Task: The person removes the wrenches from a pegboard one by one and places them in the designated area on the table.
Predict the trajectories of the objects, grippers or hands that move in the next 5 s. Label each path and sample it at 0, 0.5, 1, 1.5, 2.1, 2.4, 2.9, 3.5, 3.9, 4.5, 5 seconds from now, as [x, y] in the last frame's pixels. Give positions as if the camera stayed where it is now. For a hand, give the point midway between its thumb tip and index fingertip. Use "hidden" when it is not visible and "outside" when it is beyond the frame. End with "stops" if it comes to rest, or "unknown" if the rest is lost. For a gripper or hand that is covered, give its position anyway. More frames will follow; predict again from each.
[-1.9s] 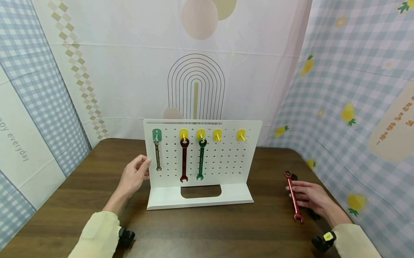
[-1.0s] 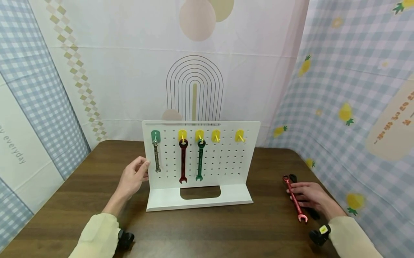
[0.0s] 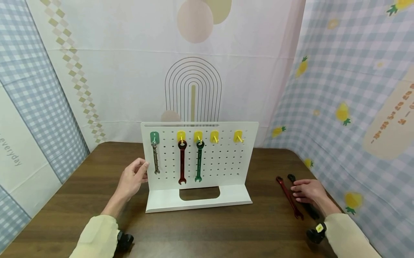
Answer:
right hand: [295, 185] [280, 177] [265, 171] [259, 171] [254, 170] [252, 171] [249, 171] [241, 170] [239, 170] [237, 169] [233, 168]

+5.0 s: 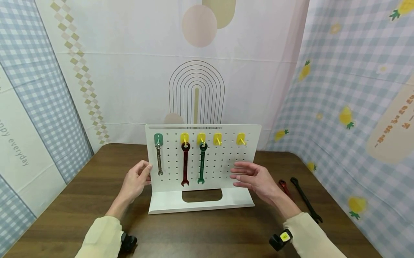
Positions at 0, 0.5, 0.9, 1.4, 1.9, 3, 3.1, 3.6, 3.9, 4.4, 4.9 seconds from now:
right hand: [236, 170] [231, 169] [229, 168] [225, 167] [223, 166] [218, 166] [218, 166] [215, 165] [213, 165] [210, 165] [206, 163]

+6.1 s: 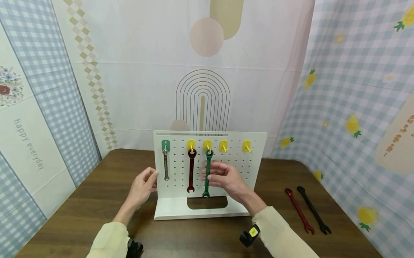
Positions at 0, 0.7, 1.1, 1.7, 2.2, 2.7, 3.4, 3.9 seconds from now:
green combination wrench: [208, 173] [208, 179] [209, 179] [209, 177] [215, 180] [220, 187] [227, 190] [233, 192]
right hand: [207, 171] [208, 173] [208, 173] [209, 171] [214, 173] [220, 178] [227, 181] [233, 183]

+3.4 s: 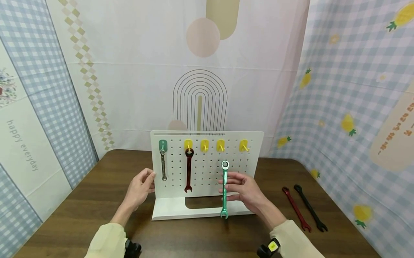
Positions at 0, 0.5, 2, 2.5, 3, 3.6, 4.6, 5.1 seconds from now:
green combination wrench: [224, 189] [231, 191] [249, 196] [254, 195] [260, 197] [266, 199] [275, 203] [280, 203]
right hand: [224, 180] [230, 182] [249, 184] [254, 185] [259, 186] [265, 187] [273, 192] [278, 192]

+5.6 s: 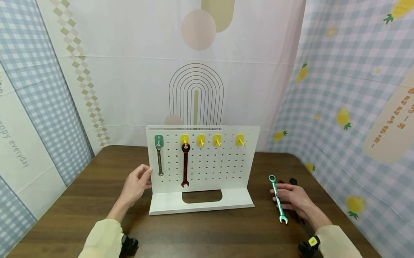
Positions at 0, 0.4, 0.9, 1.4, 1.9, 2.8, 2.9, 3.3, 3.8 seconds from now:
right hand: [276, 189] [277, 190] [279, 192] [280, 191] [281, 191] [284, 189] [284, 188] [274, 181] [259, 175]

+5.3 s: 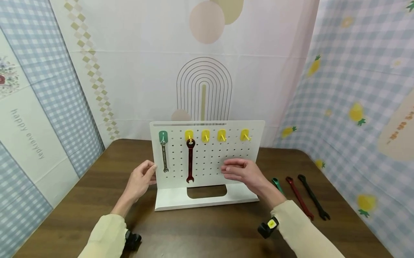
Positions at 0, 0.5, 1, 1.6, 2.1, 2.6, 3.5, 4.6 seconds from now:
right hand: [226, 166] [217, 162] [212, 160] [204, 159] [199, 157] [195, 157] [189, 161] [191, 161]

